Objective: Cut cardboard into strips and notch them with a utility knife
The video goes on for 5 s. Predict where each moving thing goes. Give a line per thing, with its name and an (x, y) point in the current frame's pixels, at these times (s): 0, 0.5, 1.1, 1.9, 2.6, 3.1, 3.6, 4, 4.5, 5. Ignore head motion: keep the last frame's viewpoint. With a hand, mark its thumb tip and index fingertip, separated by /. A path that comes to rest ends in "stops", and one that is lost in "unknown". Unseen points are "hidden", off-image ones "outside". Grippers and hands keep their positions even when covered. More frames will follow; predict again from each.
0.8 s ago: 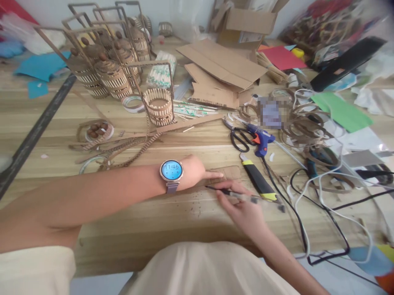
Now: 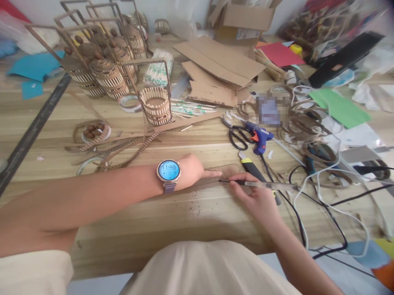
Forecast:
clear pen with black grip: (259, 184) (239, 197) (238, 189) (168, 212) (157, 210) (161, 213) (175, 208) (230, 197) (166, 213) (166, 212)
left hand: (181, 177)/(217, 174) (186, 177)/(215, 174) (150, 180)/(183, 184) (167, 186)/(180, 185) (166, 187)/(181, 187) (163, 183)/(182, 184) (171, 186)/(177, 185) (150, 184)/(182, 186) (159, 185)/(178, 185) unknown
right hand: (233, 181)/(231, 183) (232, 182)/(221, 176) (227, 177)/(221, 173) (150, 210)/(145, 211) (144, 207)/(138, 209) (145, 207)/(140, 209) (158, 203)/(153, 207) (202, 192)/(202, 195) (149, 210)/(144, 211) (151, 208)/(146, 208)

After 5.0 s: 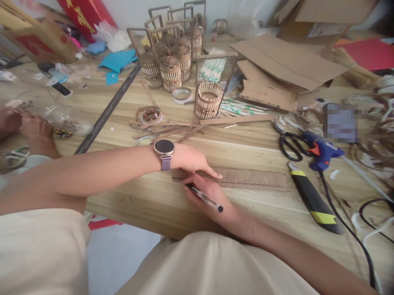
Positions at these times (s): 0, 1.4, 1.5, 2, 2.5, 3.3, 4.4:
clear pen with black grip: (203, 197) (291, 165) (297, 166) (283, 177) (266, 183) (296, 186) (297, 187)
creased cardboard strip with inked edge: (228, 175) (227, 150) (231, 146) (228, 160) (215, 169) (227, 170) (226, 170)
right hand: (190, 189)/(185, 188) (275, 162)/(271, 159) (278, 160)/(274, 158) (268, 169)/(265, 169) (255, 177)/(251, 175) (284, 178)/(277, 177) (285, 180)/(280, 180)

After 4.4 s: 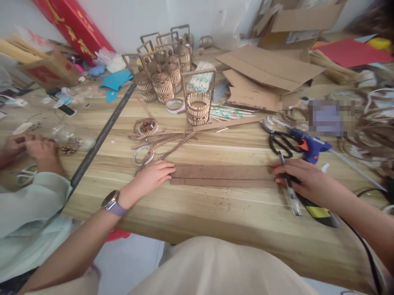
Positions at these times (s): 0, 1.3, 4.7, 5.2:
clear pen with black grip: (289, 184) (287, 184) (306, 216) (249, 190)
right hand: (277, 177)/(273, 177) (278, 177)/(270, 177) (259, 191)/(246, 183) (223, 182)/(220, 183)

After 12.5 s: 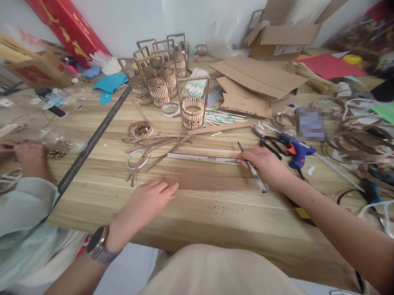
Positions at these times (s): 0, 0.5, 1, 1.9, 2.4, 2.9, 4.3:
clear pen with black grip: (251, 167) (270, 159) (229, 136) stops
creased cardboard strip with inked edge: (207, 158) (215, 156) stops
black and yellow utility knife: (300, 211) (300, 211) (300, 211) (303, 193) (304, 193) (312, 195) (219, 186)
left hand: (168, 194)/(174, 187) (188, 200)/(191, 195) (219, 220)/(221, 214) (181, 168)/(186, 164) (223, 231)/(224, 227) (202, 192)/(206, 181) (215, 172)/(216, 156)
right hand: (240, 159)/(237, 163) (256, 150)/(250, 148) (258, 156)/(261, 147) (289, 175)/(281, 175) (300, 168)/(288, 177) (308, 169)/(295, 170) (229, 187)/(218, 184)

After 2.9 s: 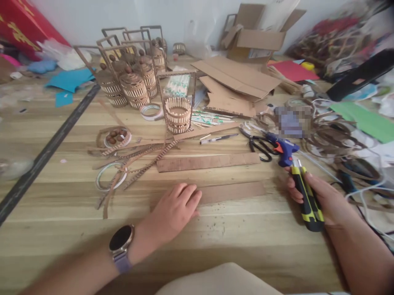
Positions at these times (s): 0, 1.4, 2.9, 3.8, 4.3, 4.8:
black and yellow utility knife: (307, 195) (215, 198) (217, 200) (223, 199) hidden hidden
left hand: (197, 207)/(199, 193) (208, 181)/(207, 162) (210, 186)/(207, 166) (210, 188)/(207, 167) unknown
right hand: (297, 168)/(284, 169) (225, 197)/(213, 193) (244, 196)/(217, 192) (251, 199)/(228, 195) (260, 197)/(234, 193) (266, 195)/(236, 192)

